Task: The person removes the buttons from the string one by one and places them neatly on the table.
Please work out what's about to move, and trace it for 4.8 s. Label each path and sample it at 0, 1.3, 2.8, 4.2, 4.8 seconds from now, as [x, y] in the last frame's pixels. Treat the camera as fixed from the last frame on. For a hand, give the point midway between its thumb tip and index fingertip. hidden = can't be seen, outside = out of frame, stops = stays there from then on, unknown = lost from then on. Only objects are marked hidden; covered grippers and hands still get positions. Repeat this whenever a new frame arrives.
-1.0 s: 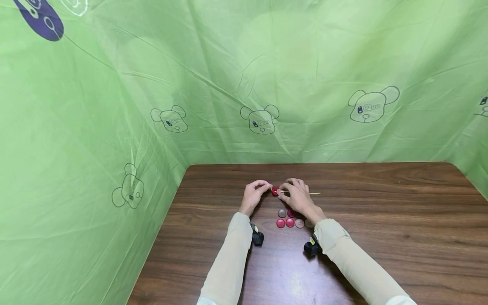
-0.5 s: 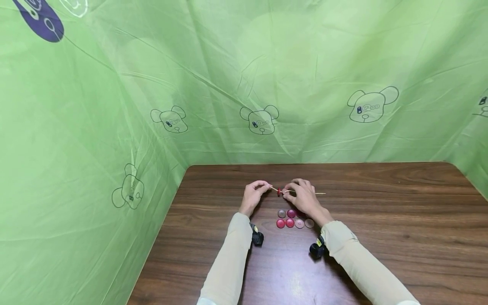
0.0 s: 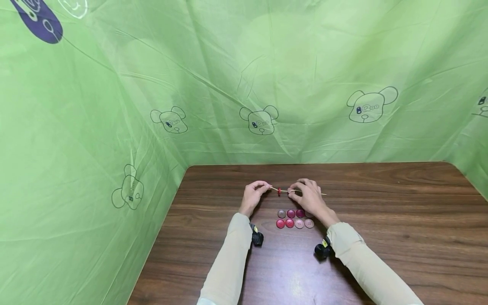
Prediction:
light pink button: [290, 191] [306, 189] [326, 188] [320, 208] [319, 212]
right hand: [290, 193] [307, 191] [327, 189] [320, 209] [319, 214]

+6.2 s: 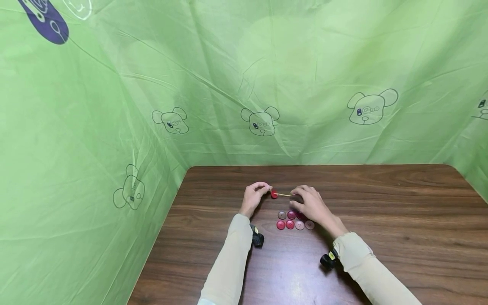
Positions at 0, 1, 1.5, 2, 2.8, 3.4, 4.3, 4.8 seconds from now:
red button: [274, 195] [274, 194] [275, 193] [279, 193] [291, 193] [301, 191] [314, 190] [321, 190]
right hand: [291, 199] [274, 195] [273, 195] [277, 195] [290, 195] [299, 193] [313, 191] [320, 192]

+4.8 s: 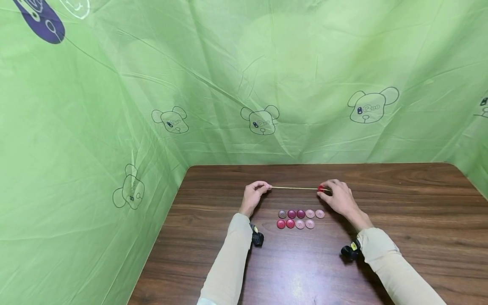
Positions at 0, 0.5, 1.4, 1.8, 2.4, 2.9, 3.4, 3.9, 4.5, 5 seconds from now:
red button: [321, 189] [325, 189] [332, 191] [327, 203] [322, 220] [322, 223] stops
right hand: [321, 191] [325, 191] [332, 192] [326, 204] [322, 221] [321, 223] stops

